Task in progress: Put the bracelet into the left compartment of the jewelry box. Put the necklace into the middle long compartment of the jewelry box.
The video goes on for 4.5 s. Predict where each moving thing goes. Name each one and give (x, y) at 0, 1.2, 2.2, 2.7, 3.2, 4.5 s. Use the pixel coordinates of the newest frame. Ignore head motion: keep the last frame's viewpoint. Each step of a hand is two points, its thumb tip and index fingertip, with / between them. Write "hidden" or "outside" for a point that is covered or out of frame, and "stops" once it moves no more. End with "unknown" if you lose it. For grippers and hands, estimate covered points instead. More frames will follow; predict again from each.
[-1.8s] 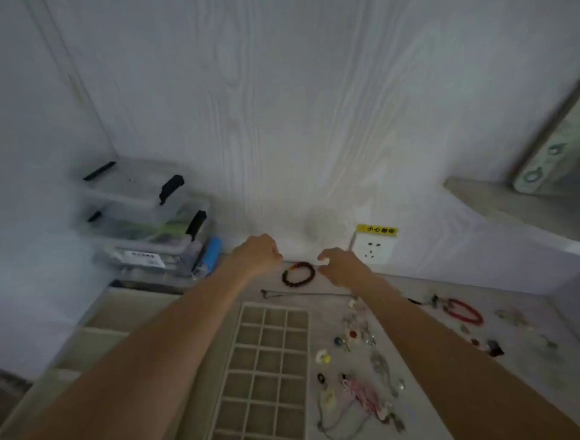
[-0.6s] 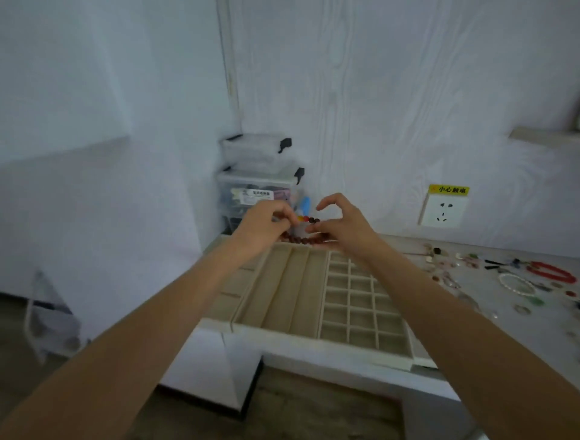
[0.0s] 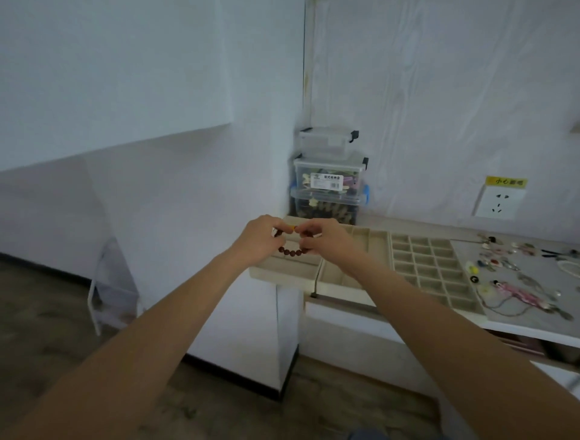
dark brown beaded bracelet: (292, 242) (283, 264) (283, 265) (289, 263) hidden (295, 264)
left hand: (281, 237)/(293, 229) (256, 256)/(276, 270) (263, 261)/(291, 264) (288, 260)/(280, 259) (285, 254)/(279, 252) (492, 286)/(501, 285)
right hand: (301, 242)/(295, 230) (307, 243)/(296, 240) (313, 250)/(306, 251) (313, 251)/(305, 252) (313, 251)/(306, 249) (530, 289)/(507, 284)

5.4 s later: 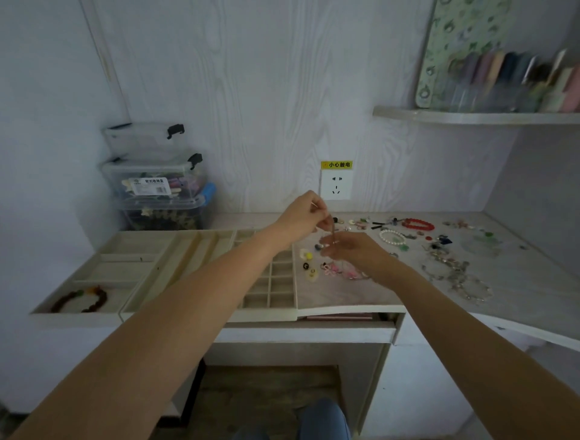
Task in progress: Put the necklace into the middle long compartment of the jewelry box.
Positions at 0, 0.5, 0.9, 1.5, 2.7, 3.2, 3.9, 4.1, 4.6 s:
thin necklace with dark pendant: (333, 232) (310, 209) (262, 225) (159, 270) (188, 271) (206, 270) (204, 276) stops
left hand: (328, 208)/(327, 209) (275, 185)/(280, 187) (243, 185)/(245, 188) (147, 213)/(145, 217) (198, 204)/(197, 202) (215, 222)/(218, 223) (218, 226)/(221, 226) (217, 229)/(221, 227) (192, 230)/(208, 226)
right hand: (331, 256)/(319, 245) (348, 240)/(347, 246) (317, 228)/(306, 228) (197, 243)/(201, 242) (207, 237)/(205, 232) (223, 235)/(226, 230) (233, 227)/(230, 221) (232, 224)/(228, 222) (225, 239)/(218, 244)

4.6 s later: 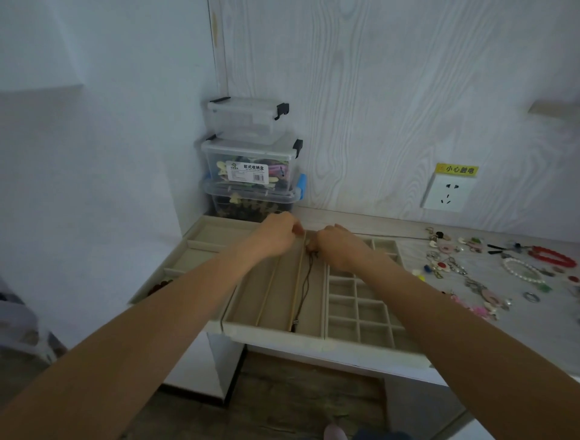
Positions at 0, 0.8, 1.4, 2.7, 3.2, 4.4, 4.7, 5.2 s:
thin necklace with dark pendant: (304, 289) (302, 288) (301, 288) (301, 305) (308, 312) (314, 324) stops
left hand: (288, 230)/(302, 227) (286, 245)/(304, 241) (288, 247)/(305, 242) (303, 284)/(308, 275) (265, 291)/(294, 283) (277, 299)/(304, 282) (353, 264)/(358, 255) (400, 232)/(399, 232)
right hand: (321, 245)/(309, 247) (317, 243)/(309, 247) (324, 243)/(316, 241) (314, 257)/(306, 255) (297, 319)/(290, 313) (322, 291)/(308, 288) (399, 269)/(386, 267) (437, 234)/(428, 225)

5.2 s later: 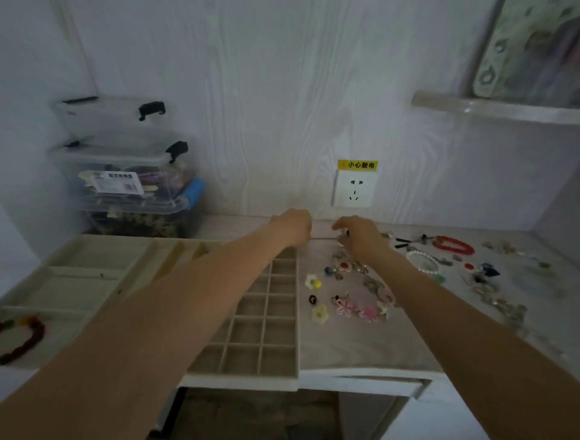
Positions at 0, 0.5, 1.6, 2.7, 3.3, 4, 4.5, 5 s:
thin necklace with round silver pendant: (324, 239) (315, 229) (221, 233) (149, 302) (152, 298) (155, 294) (154, 294) (154, 307)
left hand: (304, 234)/(305, 234) (291, 224)/(294, 230) (163, 221)/(152, 230) (104, 259)/(116, 276) (105, 254)/(115, 267) (117, 245)/(125, 255) (126, 241)/(131, 252) (153, 237)/(157, 243)
right hand: (340, 233)/(334, 224) (340, 228)/(337, 226) (260, 235)/(268, 246) (173, 343)/(166, 328) (166, 344)/(166, 342) (171, 341)/(172, 331) (165, 325)/(177, 318) (177, 283)/(179, 275)

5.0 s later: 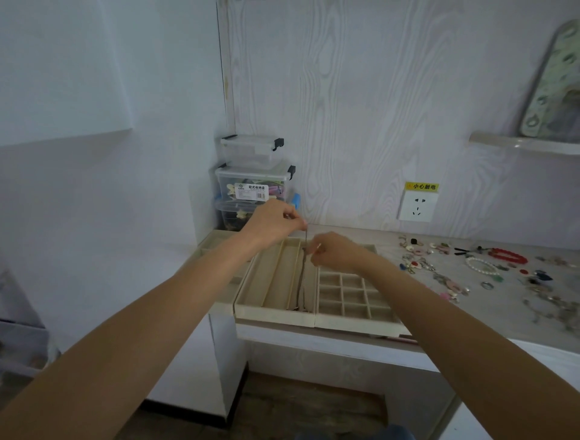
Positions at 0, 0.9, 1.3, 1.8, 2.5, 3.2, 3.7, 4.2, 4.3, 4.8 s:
thin necklace with round silver pendant: (304, 268) (308, 284) (309, 285) (307, 290) (309, 286) (307, 278) (302, 268) stops
left hand: (309, 221)/(308, 226) (318, 238)/(319, 233) (317, 239)/(318, 236) (318, 240)/(317, 240) (299, 236)/(308, 242) (294, 256)/(314, 266) (297, 264)/(312, 270) stops
right hand: (311, 257)/(305, 254) (315, 242)/(316, 239) (326, 237)/(323, 231) (325, 231)/(322, 230) (328, 242)/(316, 244) (316, 245)/(306, 239) (312, 251)/(306, 244) stops

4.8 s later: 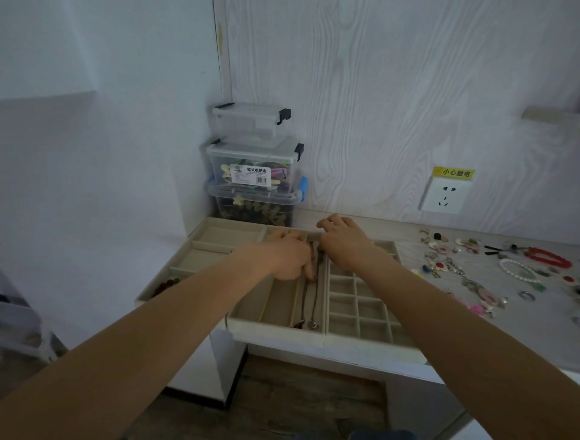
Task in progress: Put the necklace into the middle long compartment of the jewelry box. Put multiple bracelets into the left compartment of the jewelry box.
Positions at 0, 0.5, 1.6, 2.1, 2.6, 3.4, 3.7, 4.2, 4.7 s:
white pearl bracelet: (518, 270) (518, 270) (519, 269) (519, 244) (422, 221) (217, 291) (209, 292) stops
left hand: (298, 263)/(319, 275) (306, 241)/(331, 246) (513, 262)/(501, 262) (503, 230)/(507, 235) (408, 209)/(418, 205) (208, 296)/(218, 291) (197, 293)/(214, 293) (184, 293)/(202, 298) (191, 288)/(212, 290)
right hand: (323, 247)/(315, 237) (359, 246)/(332, 231) (535, 273)/(533, 273) (535, 231)/(531, 229) (427, 219)/(424, 216) (224, 281)/(219, 269) (218, 289)/(211, 280) (228, 286)/(226, 285) (237, 290)/(218, 301)

